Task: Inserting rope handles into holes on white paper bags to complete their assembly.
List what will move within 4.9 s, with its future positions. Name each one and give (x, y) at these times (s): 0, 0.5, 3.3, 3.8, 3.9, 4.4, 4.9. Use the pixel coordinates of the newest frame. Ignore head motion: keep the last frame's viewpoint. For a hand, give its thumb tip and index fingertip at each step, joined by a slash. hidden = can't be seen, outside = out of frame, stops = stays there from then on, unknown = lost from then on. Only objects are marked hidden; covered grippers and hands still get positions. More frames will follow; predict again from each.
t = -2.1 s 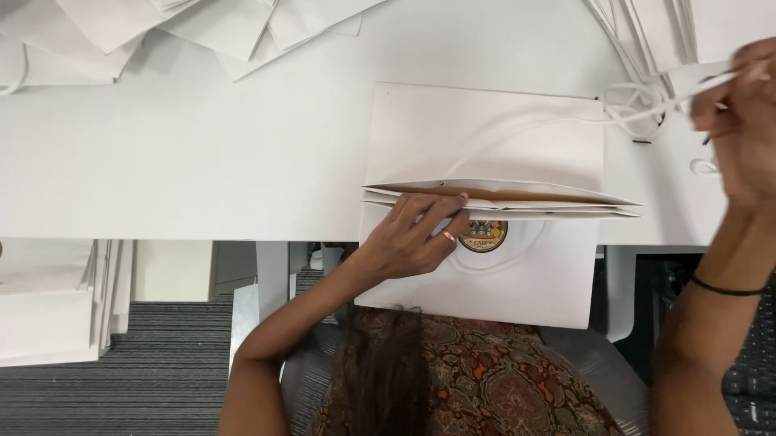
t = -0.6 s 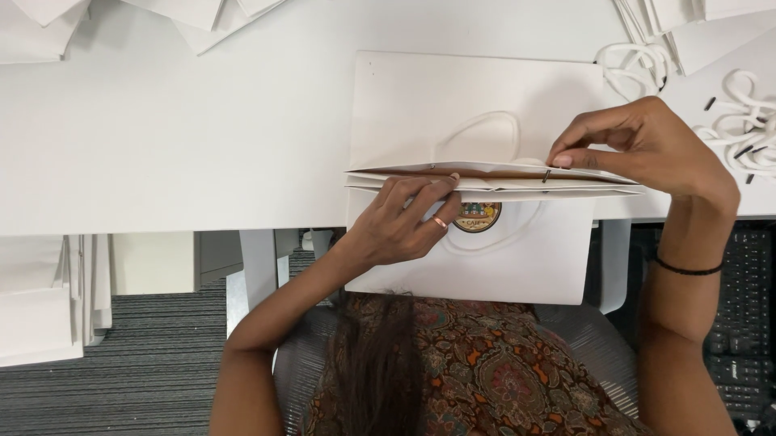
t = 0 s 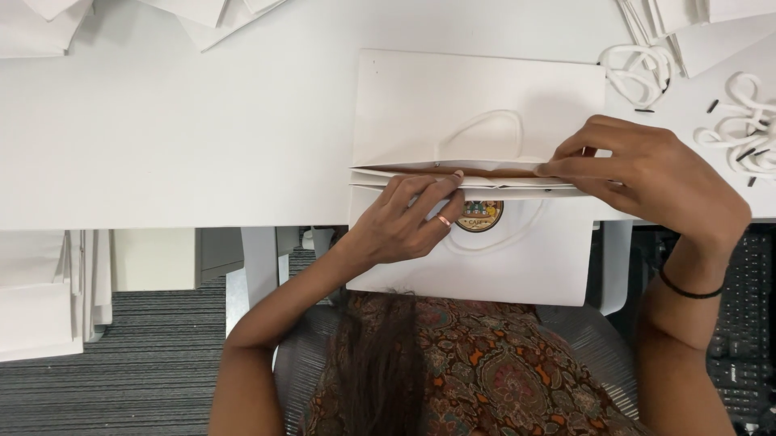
white paper bag with round logo: (478, 184) (477, 187) hidden hidden hidden (415, 130) (404, 142)
left hand: (451, 208)/(455, 196) (406, 182)/(409, 158) unknown
right hand: (568, 188)/(552, 170) (566, 147)/(565, 140) unknown

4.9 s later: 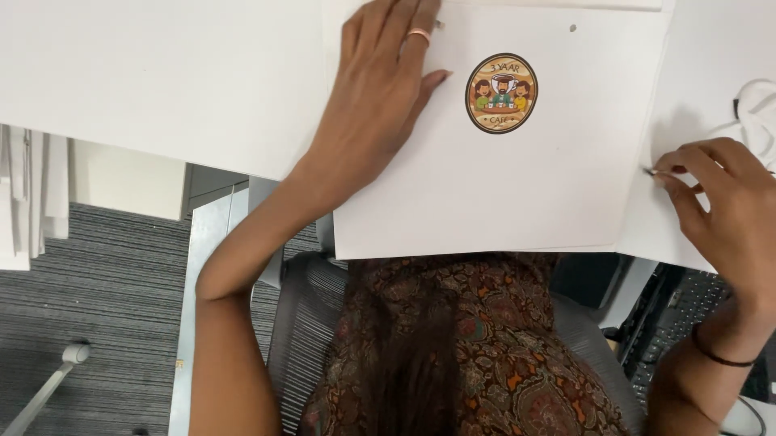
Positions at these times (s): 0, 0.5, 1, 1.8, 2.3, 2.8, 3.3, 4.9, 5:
white paper bag with round logo: (491, 121) (483, 142) (484, 165) (485, 167) (528, 167) (565, 174) (568, 178) (553, 179) (555, 182)
white rope handle: (740, 124) (645, 150) (552, 129) (538, 144) (665, 201) (565, 177) (571, 168) hidden hidden
left hand: (433, 71)/(423, 8) (443, 96)/(441, 20) (439, 117)/(449, 68) (453, 118)/(462, 100) (521, 168)/(535, 154) (510, 157)/(514, 153) (498, 150)/(515, 138) (478, 131)/(527, 108) (478, 133)/(527, 111)
right hand: (659, 181)/(663, 160) (601, 128)/(608, 116) (472, 109)/(472, 94) (471, 121)/(484, 112) (537, 132)/(540, 113) (538, 125)/(529, 104) (617, 124)/(611, 88) unknown

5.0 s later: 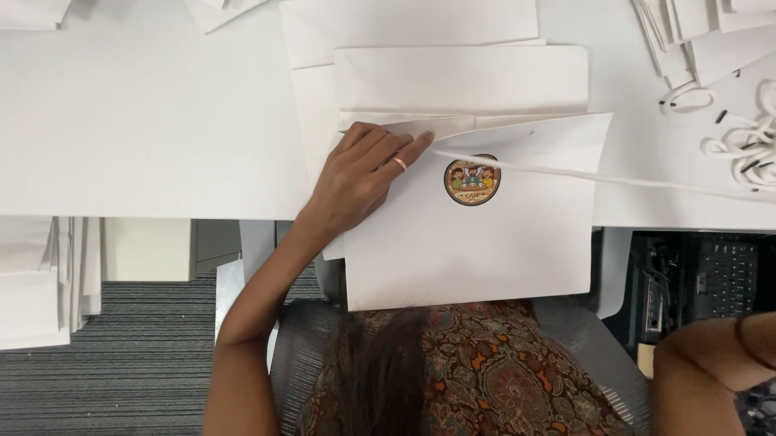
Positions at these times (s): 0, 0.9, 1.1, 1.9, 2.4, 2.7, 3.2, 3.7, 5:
white rope handle: hidden (503, 217) (499, 221) (495, 224) (491, 209) (493, 207) (497, 202) (498, 207) (498, 218)
left hand: (400, 157)/(428, 132) (396, 162)/(425, 136) (396, 163)/(424, 134) (410, 187)/(433, 171) (415, 182)/(434, 166) (414, 181)/(435, 165) (415, 181)/(436, 164) (414, 181)/(434, 163) (409, 174)/(427, 151)

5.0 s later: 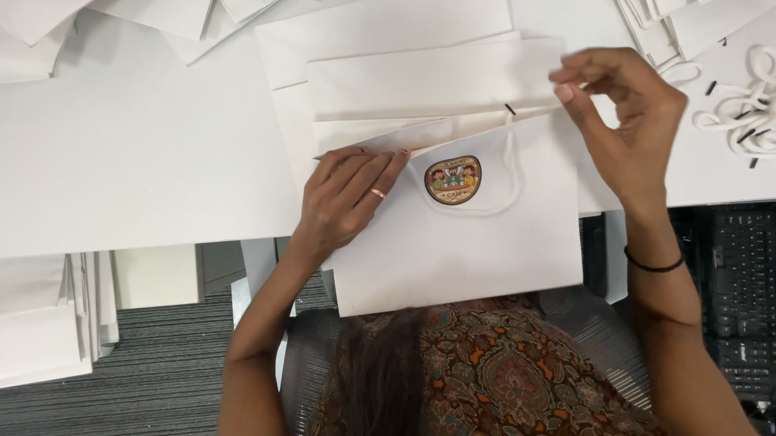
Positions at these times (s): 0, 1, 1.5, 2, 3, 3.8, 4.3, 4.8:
white rope handle: (485, 213) (501, 208) (501, 208) (504, 217) (492, 225) stops
white rope handle: hidden hidden (726, 75) (680, 79) (515, 92) (499, 102) (526, 107) (536, 113)
left hand: (392, 179)/(405, 154) (393, 167)/(397, 130) (390, 163)/(401, 130) (402, 190)/(417, 179) (417, 205)/(400, 185) (397, 204)/(404, 183) stops
right hand: (557, 94)/(557, 72) (750, 89)/(743, 77) (729, 81)/(738, 77) unknown

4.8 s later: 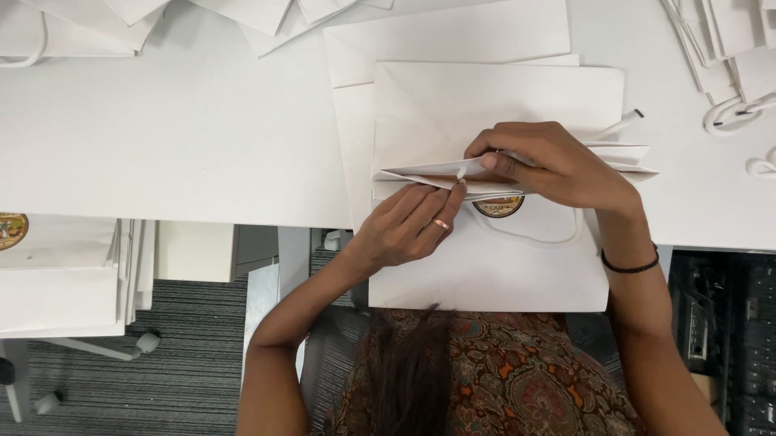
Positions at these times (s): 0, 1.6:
white rope handle: (543, 240) (526, 228)
white rope handle: (600, 133) (464, 85)
bunch of white rope handles: (763, 163) (46, 92)
left hand: (444, 205)/(460, 184) (254, 99)/(143, 71)

